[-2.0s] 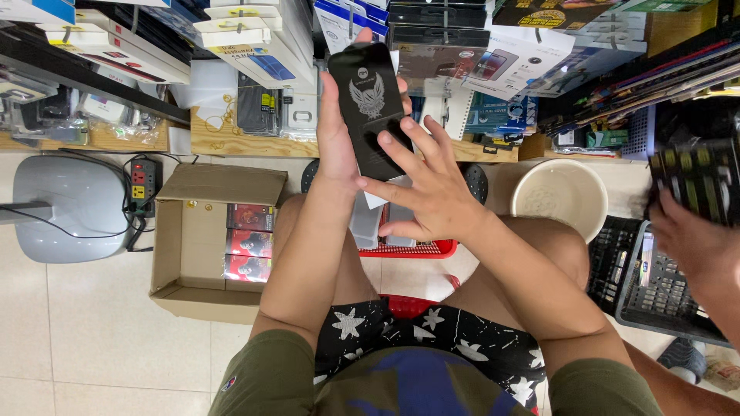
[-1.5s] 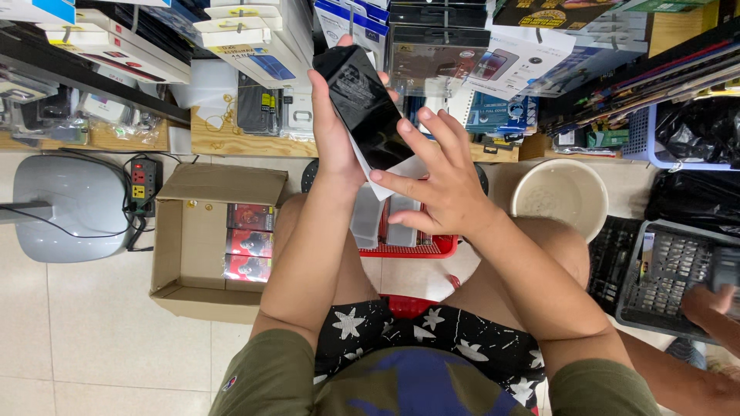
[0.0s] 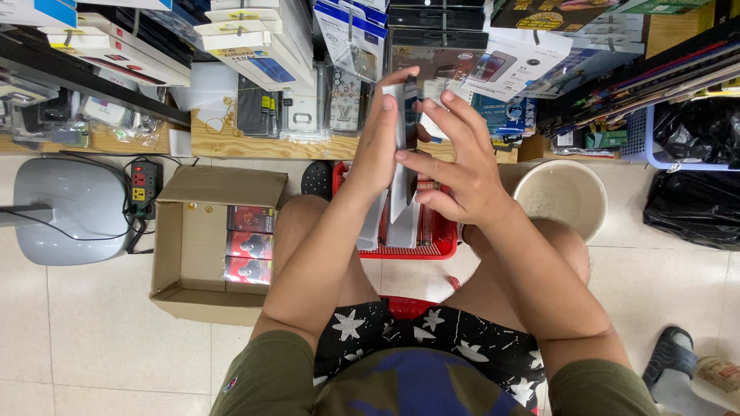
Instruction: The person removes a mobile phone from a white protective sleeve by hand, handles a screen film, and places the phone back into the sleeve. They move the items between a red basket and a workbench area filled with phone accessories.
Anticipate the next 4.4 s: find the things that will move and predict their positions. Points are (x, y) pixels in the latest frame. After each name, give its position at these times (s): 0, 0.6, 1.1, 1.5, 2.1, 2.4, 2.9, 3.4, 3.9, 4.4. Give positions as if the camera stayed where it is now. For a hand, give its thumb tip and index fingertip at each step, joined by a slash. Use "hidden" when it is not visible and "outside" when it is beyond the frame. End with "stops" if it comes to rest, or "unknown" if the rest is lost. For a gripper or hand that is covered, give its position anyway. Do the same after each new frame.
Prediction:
black screen protector with eagle logo: (410, 136) (441, 130) (451, 145) (436, 136) (417, 122) (385, 104) (352, 91) (427, 140) (427, 143) (432, 155)
white protective sleeve: (400, 156) (424, 157) (432, 158) (415, 167) (410, 161) (389, 156) (371, 150) (404, 163) (404, 163) (410, 165)
left hand: (386, 98)/(415, 74) (437, 137)/(442, 78) (463, 156)/(469, 98) (414, 117)/(439, 113) (393, 100)/(420, 98) (355, 84)/(405, 81) (314, 76)/(363, 55) (408, 105)/(438, 105) (409, 107)/(441, 108) (431, 124)/(453, 124)
right hand: (421, 200)/(396, 157) (454, 174)/(431, 125) (488, 149)/(474, 91) (473, 147)/(483, 77) (462, 157)/(459, 90) (438, 173)/(418, 121) (430, 188)/(399, 153) (432, 179)/(417, 122) (426, 184)/(401, 133) (461, 155)/(459, 90)

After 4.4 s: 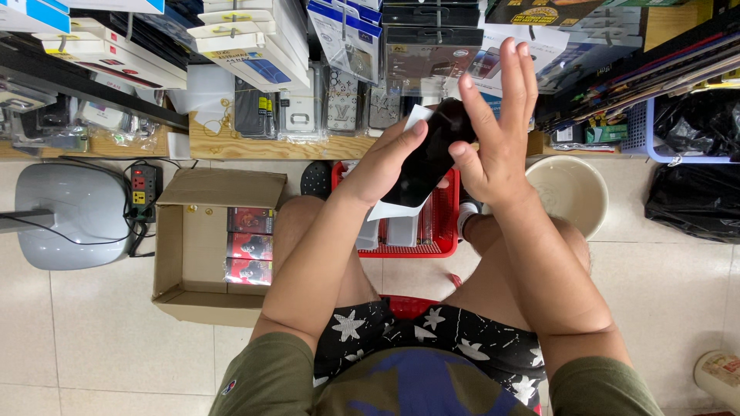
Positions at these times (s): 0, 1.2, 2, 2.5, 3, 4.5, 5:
black screen protector with eagle logo: (427, 154) (439, 129) (436, 119) (443, 118) (445, 120) (490, 144) (482, 148)
white protective sleeve: (405, 164) (418, 124) (426, 125) (425, 125) (432, 133) (414, 108) (412, 108)
left hand: (424, 122)/(447, 121) (429, 126)/(451, 100) (437, 128)/(453, 99) (434, 128)/(451, 93) (445, 133)/(456, 96) (411, 108)/(429, 83) (411, 108)/(429, 84)
right hand: (455, 153)/(451, 87) (472, 126)/(460, 77) (446, 151)/(441, 95) (461, 122)/(457, 70) (453, 128)/(469, 66) (539, 91)/(490, 53) (530, 104)/(486, 68)

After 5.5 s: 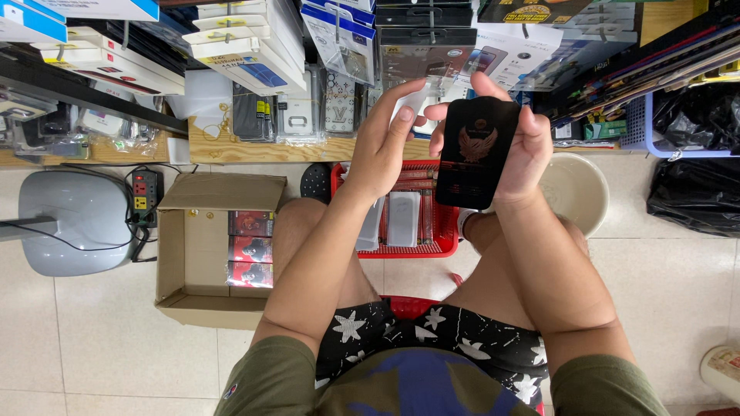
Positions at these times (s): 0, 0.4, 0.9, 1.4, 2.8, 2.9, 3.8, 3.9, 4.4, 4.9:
black screen protector with eagle logo: (475, 153) (468, 158) (463, 157) (464, 156) (473, 141) (473, 141) (478, 138) stops
right hand: (524, 112)/(477, 77) (511, 123)/(465, 90) (500, 132)/(447, 89) (508, 121)/(449, 84) (513, 87)/(469, 66) (513, 85)/(472, 64) (520, 85)/(480, 64) (523, 85)/(479, 62) (527, 93)/(472, 75) (530, 98)/(482, 60)

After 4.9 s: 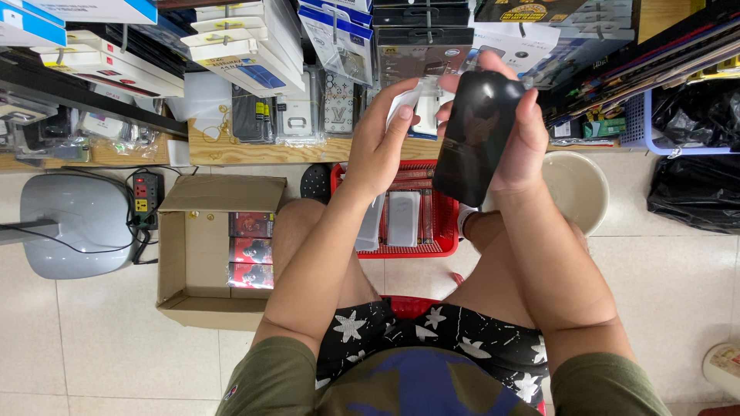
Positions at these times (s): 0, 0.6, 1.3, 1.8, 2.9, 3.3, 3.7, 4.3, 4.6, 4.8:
black screen protector with eagle logo: (476, 139) (480, 104) (475, 94) (471, 95) (445, 97) (415, 112) (416, 113) (439, 102) (437, 95) (436, 93)
white protective sleeve: (401, 109) (401, 115) (380, 124) (386, 129) (345, 120) (333, 126) (337, 130) (347, 118) stops
left hand: (404, 109)/(417, 86) (409, 114)/(417, 82) (416, 125)/(394, 81) (427, 133)/(397, 99) (390, 132)/(348, 65) (367, 157)/(330, 71) (377, 165)/(338, 77) (387, 127)/(357, 68) (384, 110)/(358, 67) (384, 108)/(357, 67)
right hand: (526, 96)/(478, 60) (542, 94)/(532, 51) (544, 95)/(538, 49) (532, 100)/(529, 52) (501, 129)/(532, 46) (448, 155)/(485, 65) (443, 148)/(480, 67) (474, 134)/(522, 38) (479, 114)/(514, 35) (477, 108)/(505, 40)

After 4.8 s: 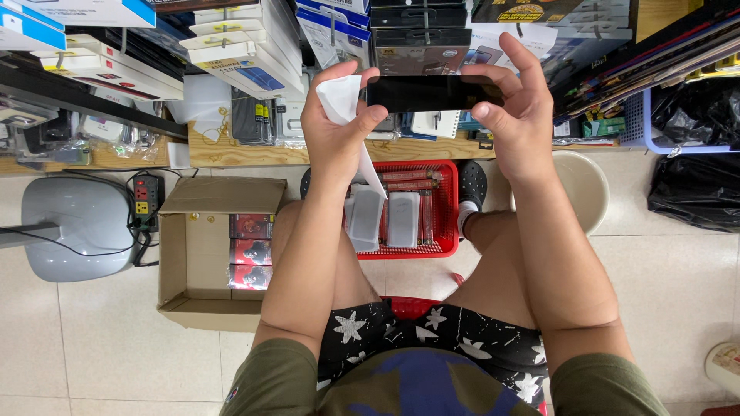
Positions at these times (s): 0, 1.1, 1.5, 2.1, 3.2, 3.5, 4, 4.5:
black screen protector with eagle logo: (434, 94) (417, 94) (407, 108) (452, 110) (506, 112) (503, 123) (508, 125) (503, 92)
white protective sleeve: (345, 116) (340, 115) (339, 127) (348, 122) (357, 120) (363, 117) (390, 127) (394, 125)
left hand: (383, 109)/(355, 68) (359, 102)/(342, 65) (373, 140)/(339, 79) (376, 138)/(350, 76) (371, 95)/(363, 72) (372, 105)/(369, 67) (378, 96)/(380, 93) (410, 118)/(404, 114)
right hand: (475, 108)/(503, 40) (455, 130)/(492, 42) (435, 150)/(469, 57) (492, 130)/(534, 27) (533, 68)/(491, 59) (537, 70)/(493, 61) (566, 68)/(519, 46) (580, 67)/(557, 42)

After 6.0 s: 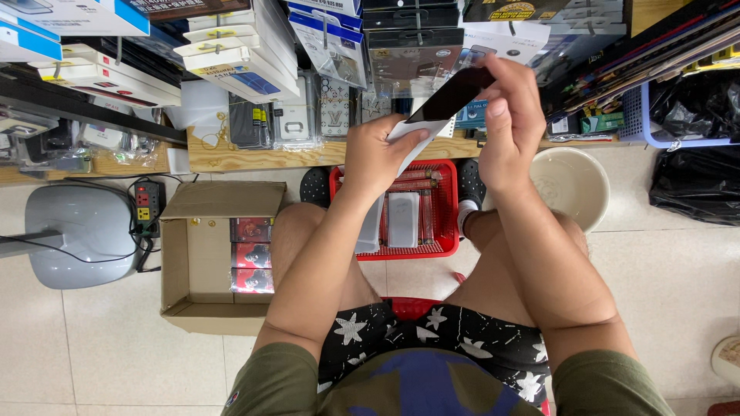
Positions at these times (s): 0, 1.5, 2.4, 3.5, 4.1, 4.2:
white protective sleeve: (414, 141) (392, 140) (384, 172) (407, 214) (403, 220) (401, 215)
left hand: (425, 131)/(417, 132) (396, 104)/(395, 107) (339, 102)/(333, 81) (396, 111)/(402, 103) (387, 110)/(393, 103) (380, 106)/(384, 95)
right hand: (503, 100)/(495, 56) (423, 123)/(423, 95) (392, 179)/(389, 177) (388, 228)/(422, 214) (417, 212)/(415, 213) (418, 200)/(414, 205)

